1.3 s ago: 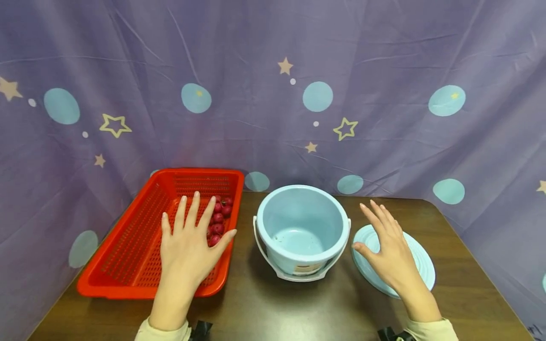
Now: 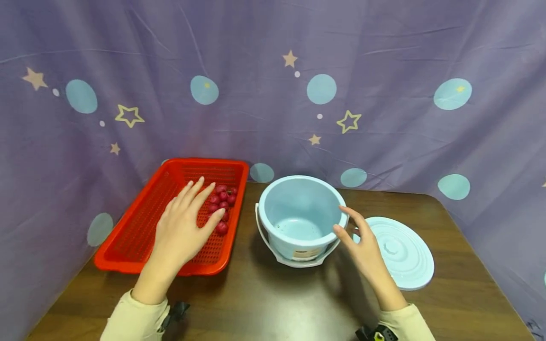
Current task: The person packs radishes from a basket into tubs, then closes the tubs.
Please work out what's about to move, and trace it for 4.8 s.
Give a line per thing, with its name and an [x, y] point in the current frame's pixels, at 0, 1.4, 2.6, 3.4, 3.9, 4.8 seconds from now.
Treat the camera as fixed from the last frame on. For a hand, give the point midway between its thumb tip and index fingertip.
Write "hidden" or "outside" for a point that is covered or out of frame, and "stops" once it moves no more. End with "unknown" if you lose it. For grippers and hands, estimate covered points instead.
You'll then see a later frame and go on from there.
red radish: hidden [212, 219] [217, 216] [225, 196] [235, 189] [269, 190]
left hand: [213, 198] [210, 214] [212, 217] [221, 199] [231, 193] [264, 191]

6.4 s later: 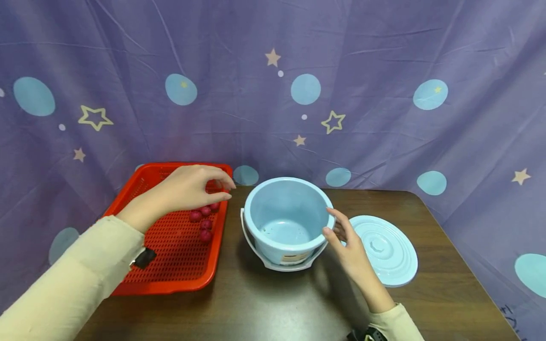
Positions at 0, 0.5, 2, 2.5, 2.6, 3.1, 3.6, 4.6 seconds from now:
red radish: [206, 224] [206, 224] [206, 225] [204, 225] [205, 225] [205, 212] [211, 202] [267, 206]
left hand: [225, 194] [210, 200] [204, 225] [203, 225] [203, 225] [202, 213] [209, 204] [264, 208]

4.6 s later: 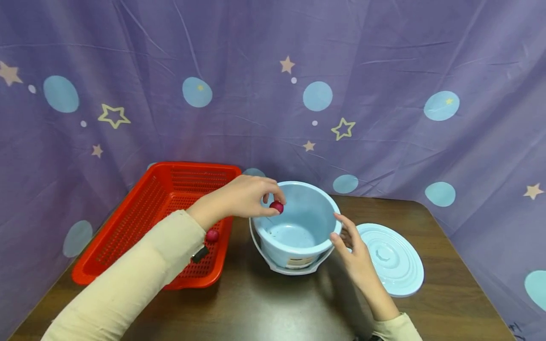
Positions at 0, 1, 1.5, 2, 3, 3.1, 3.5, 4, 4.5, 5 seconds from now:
red radish: [276, 207] [297, 224] [307, 232] stops
red radish: [212, 236] [212, 236] [212, 236] [212, 236] [212, 235] [213, 234] [211, 226] [213, 206] [230, 198] [259, 202]
left hand: [274, 209] [262, 200] [227, 197] [216, 210] [209, 238] [209, 237] [208, 230] [210, 207] [228, 201] [256, 205]

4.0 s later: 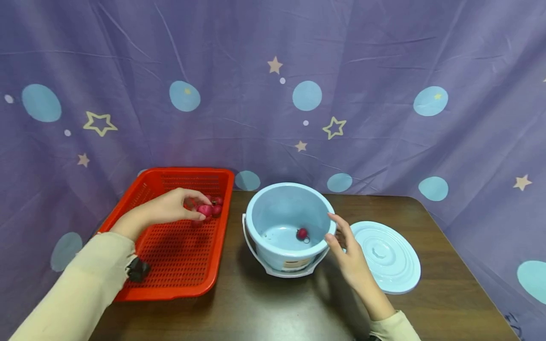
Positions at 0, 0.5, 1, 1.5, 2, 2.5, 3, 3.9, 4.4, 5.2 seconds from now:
red radish: [205, 211] [221, 202] [251, 206] [269, 220] [293, 248] hidden hidden hidden hidden hidden
red radish: [196, 221] [196, 221] [196, 221] [196, 221] [196, 221] [196, 221] [196, 221] [196, 221] [197, 220] [199, 210]
left hand: [202, 212] [219, 206] [247, 208] [264, 223] [259, 218] [230, 207] [207, 204] [195, 216] [193, 221] [196, 209]

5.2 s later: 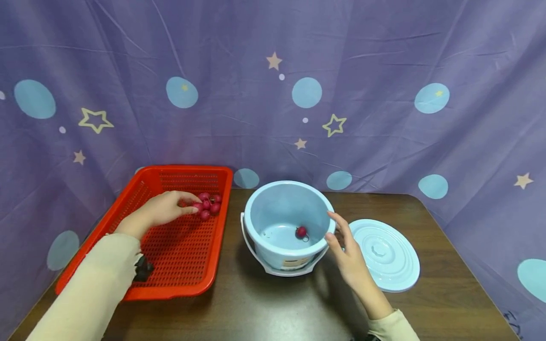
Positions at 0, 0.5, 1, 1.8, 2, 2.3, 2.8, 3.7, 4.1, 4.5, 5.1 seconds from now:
red radish: [196, 208] [209, 199] [234, 196] [261, 209] [261, 209] [298, 243] hidden hidden hidden hidden hidden
left hand: [194, 207] [204, 199] [230, 197] [257, 212] [257, 212] [253, 208] [232, 198] [200, 203] [196, 206] stops

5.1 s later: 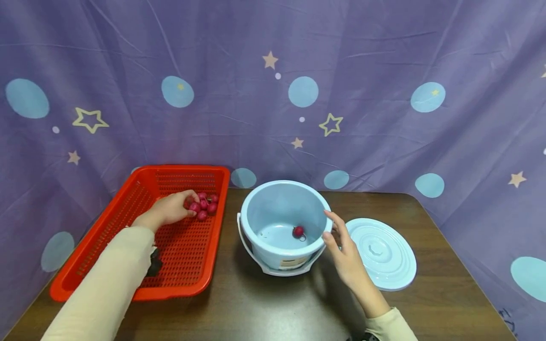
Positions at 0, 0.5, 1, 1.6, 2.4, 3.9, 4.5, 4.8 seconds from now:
red radish: [195, 207] [200, 204] [207, 202] [227, 201] [259, 214] hidden hidden hidden
left hand: [191, 209] [196, 204] [203, 203] [223, 204] [255, 218] [212, 195] [202, 206] [198, 209]

